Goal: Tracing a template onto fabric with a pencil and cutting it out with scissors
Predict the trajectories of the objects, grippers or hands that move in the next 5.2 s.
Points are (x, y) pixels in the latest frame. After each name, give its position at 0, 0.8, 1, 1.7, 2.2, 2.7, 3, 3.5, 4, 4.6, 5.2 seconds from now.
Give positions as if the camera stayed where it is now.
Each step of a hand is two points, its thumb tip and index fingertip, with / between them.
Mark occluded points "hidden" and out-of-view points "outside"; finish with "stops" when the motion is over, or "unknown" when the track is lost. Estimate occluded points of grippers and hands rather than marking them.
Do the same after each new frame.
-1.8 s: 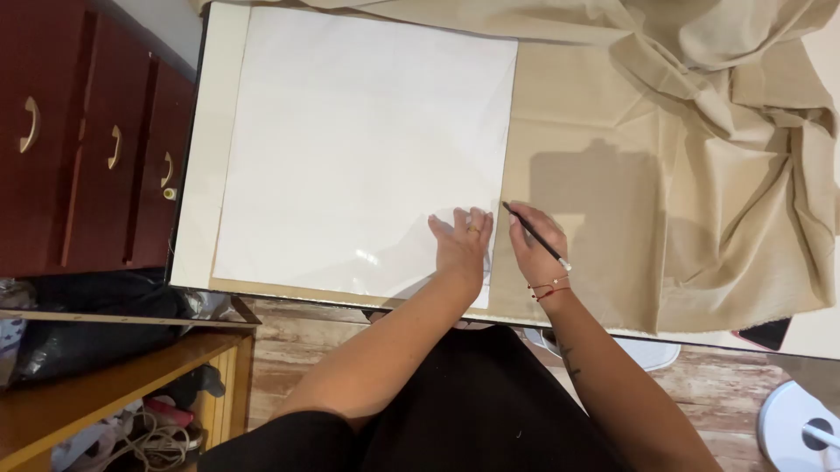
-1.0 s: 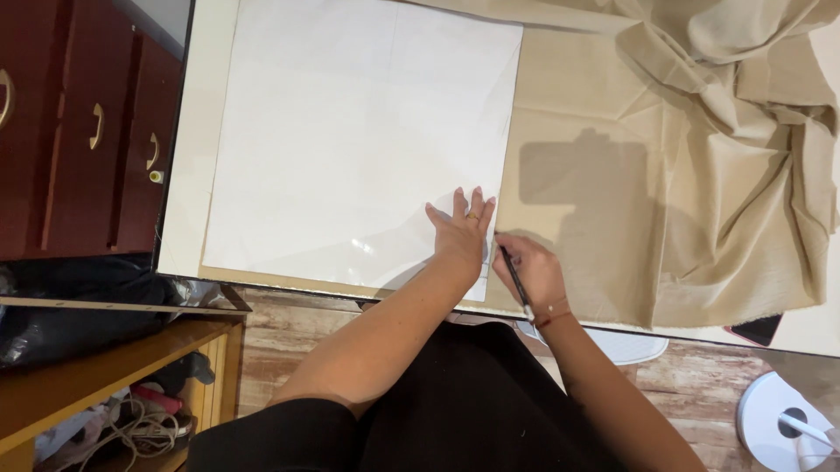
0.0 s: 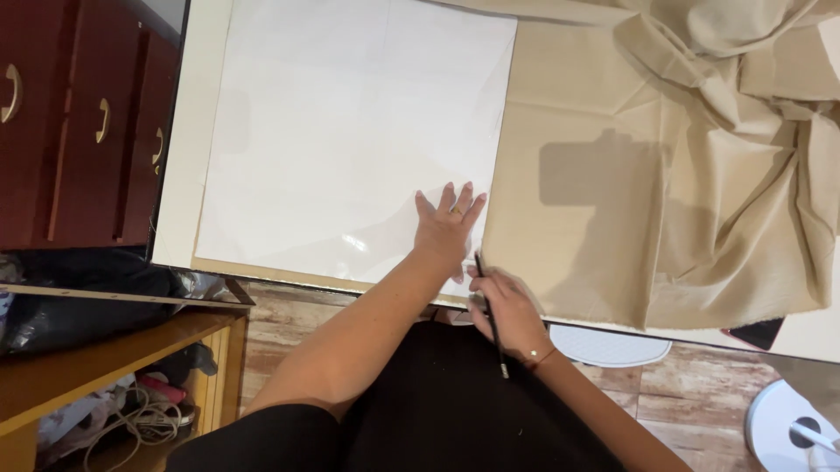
black pencil: (491, 316) (486, 301) (484, 299) (550, 79) (536, 74) (526, 140) (519, 201) (491, 219) (457, 219) (506, 175) (567, 39)
left hand: (454, 273)/(483, 198) (483, 164)/(492, 102) (483, 158)/(496, 83) (482, 150)/(500, 60) (471, 128)/(502, 50) (468, 133)/(502, 51) (484, 144)/(499, 55) (481, 147)/(500, 57) (519, 88)/(498, 62) (499, 50)/(510, 28) (495, 54)/(506, 27)
right hand: (473, 305)/(470, 287) (479, 296)/(471, 286) (477, 295)/(471, 284) (533, 51)/(528, 47) (521, 47)/(517, 44) (508, 120)/(506, 118) (499, 177)/(499, 175) (475, 201)/(467, 182) (452, 191)/(456, 197) (490, 143)/(478, 143) (568, 5)/(533, 17)

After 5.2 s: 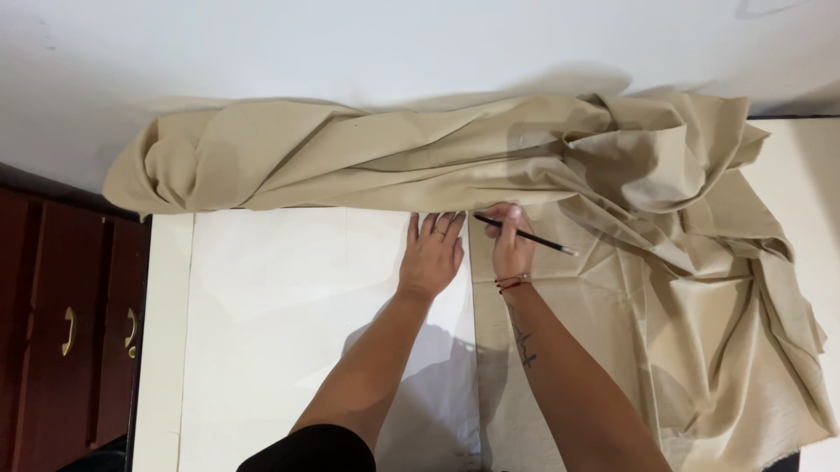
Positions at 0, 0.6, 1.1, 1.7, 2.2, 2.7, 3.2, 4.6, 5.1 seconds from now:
black pencil: (524, 233) (508, 233) (507, 240) (532, 287) (467, 200) (467, 198) (428, 197) (518, 199) (475, 260)
right hand: (518, 208)/(487, 213) (486, 202)/(476, 207) (482, 211)/(477, 225) (510, 260)/(487, 280) (426, 195)/(422, 185) (426, 195)/(410, 203) (400, 209)/(394, 202) (484, 208)/(481, 204) (454, 222)/(460, 221)

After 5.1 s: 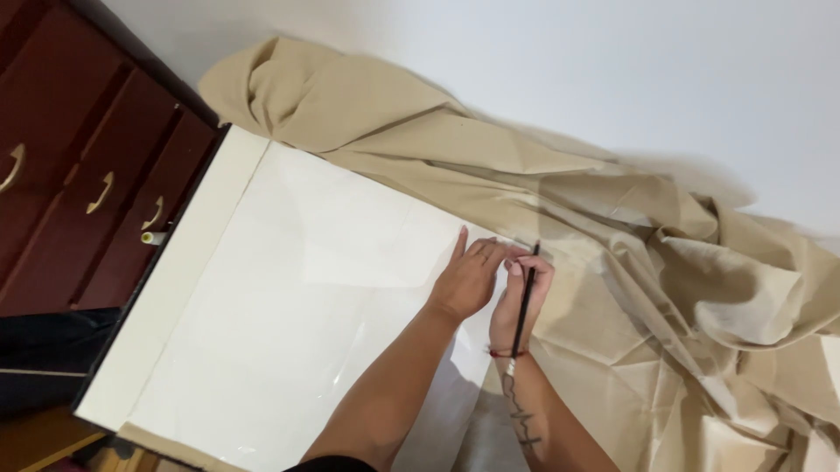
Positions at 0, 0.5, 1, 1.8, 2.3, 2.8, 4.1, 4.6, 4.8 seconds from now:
black pencil: (524, 308) (500, 296) (486, 290) (432, 196) (426, 198) (495, 236) (435, 261) (379, 226) (342, 164)
left hand: (496, 270)/(513, 253) (490, 253)/(495, 246) (405, 230)/(410, 211) (405, 235)/(407, 213) (403, 234)/(405, 215) (401, 236)/(405, 215) (331, 199)/(328, 172) (310, 195)/(310, 168) (310, 200)/(310, 175)
right hand: (519, 262)/(525, 263) (499, 262)/(509, 259) (485, 261)/(496, 256) (392, 189)/(397, 184) (393, 193)/(392, 186) (453, 217)/(460, 211) (421, 236)/(425, 230) (350, 202)/(343, 195) (307, 152)/(309, 154)

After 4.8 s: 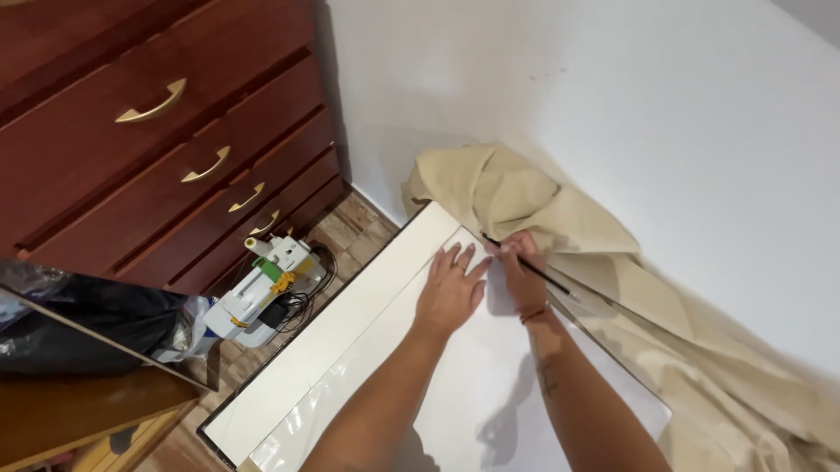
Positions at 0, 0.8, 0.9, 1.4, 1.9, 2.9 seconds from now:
black pencil: (530, 266) (512, 251) (513, 252) (540, 278) (607, 335) outside
white paper template: (457, 422) (457, 422) (457, 422) (457, 422) (457, 422) (478, 421)
left hand: (484, 285)/(489, 262) (485, 283)/(489, 263) (485, 282)/(489, 264) (485, 282)/(490, 263) (494, 289)/(490, 262) (469, 267)/(479, 256)
right hand: (502, 245)/(500, 246) (482, 242)/(485, 240) (485, 243)/(487, 239) (510, 265)/(510, 259) (570, 320)/(572, 314) outside

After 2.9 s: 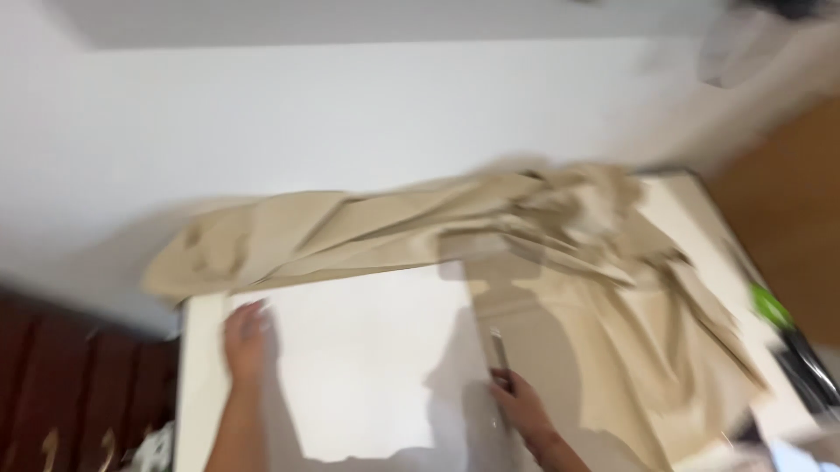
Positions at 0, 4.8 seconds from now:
left hand: (259, 313)/(258, 298) (442, 459)/(454, 414)

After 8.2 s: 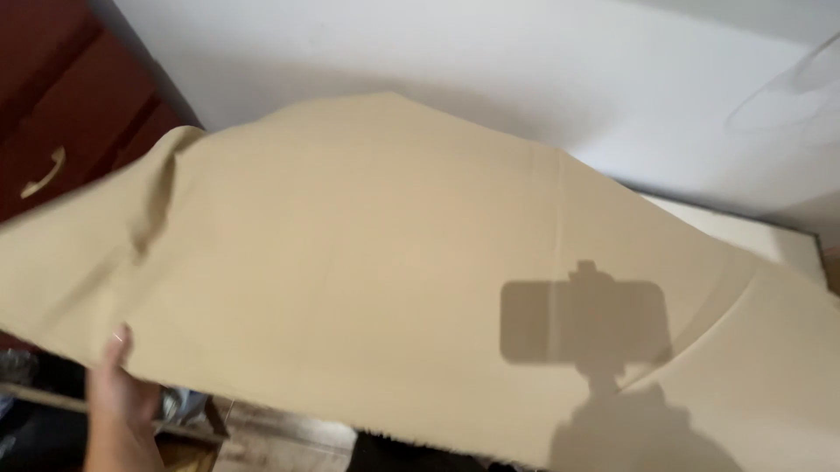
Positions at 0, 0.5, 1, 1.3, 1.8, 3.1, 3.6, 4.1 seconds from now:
black pencil: hidden hidden (792, 341) (597, 207) hidden (646, 247) (626, 367) (652, 413)
beige fabric: (407, 275) (438, 312) (450, 296) (448, 271) (440, 254) (469, 260) (479, 264) (494, 290)
left hand: (123, 329)/(126, 306) (138, 380)/(129, 395) (175, 314)/(140, 308) (323, 150)/(323, 148) (364, 213)/(379, 202) (416, 168)/(406, 150) (346, 291)/(340, 260) (343, 364)/(326, 331)

